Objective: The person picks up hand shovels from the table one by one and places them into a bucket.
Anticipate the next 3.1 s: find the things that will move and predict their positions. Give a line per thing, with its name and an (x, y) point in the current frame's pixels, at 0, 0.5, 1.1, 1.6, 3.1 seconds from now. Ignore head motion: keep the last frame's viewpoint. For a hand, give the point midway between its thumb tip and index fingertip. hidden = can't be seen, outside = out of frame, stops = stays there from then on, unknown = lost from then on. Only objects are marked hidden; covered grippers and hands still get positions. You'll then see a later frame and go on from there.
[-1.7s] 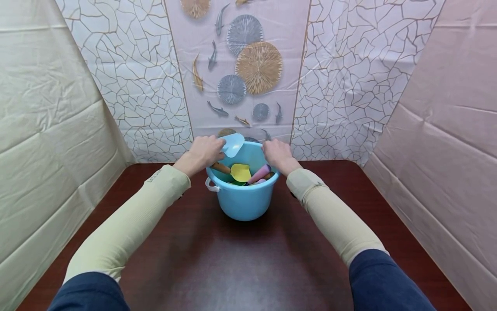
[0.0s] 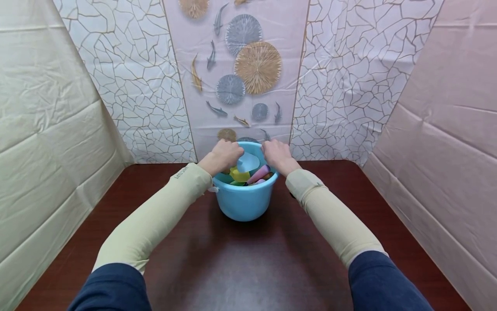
light blue plastic shovel: (243, 161) (244, 163) (244, 168) (245, 171) (245, 173)

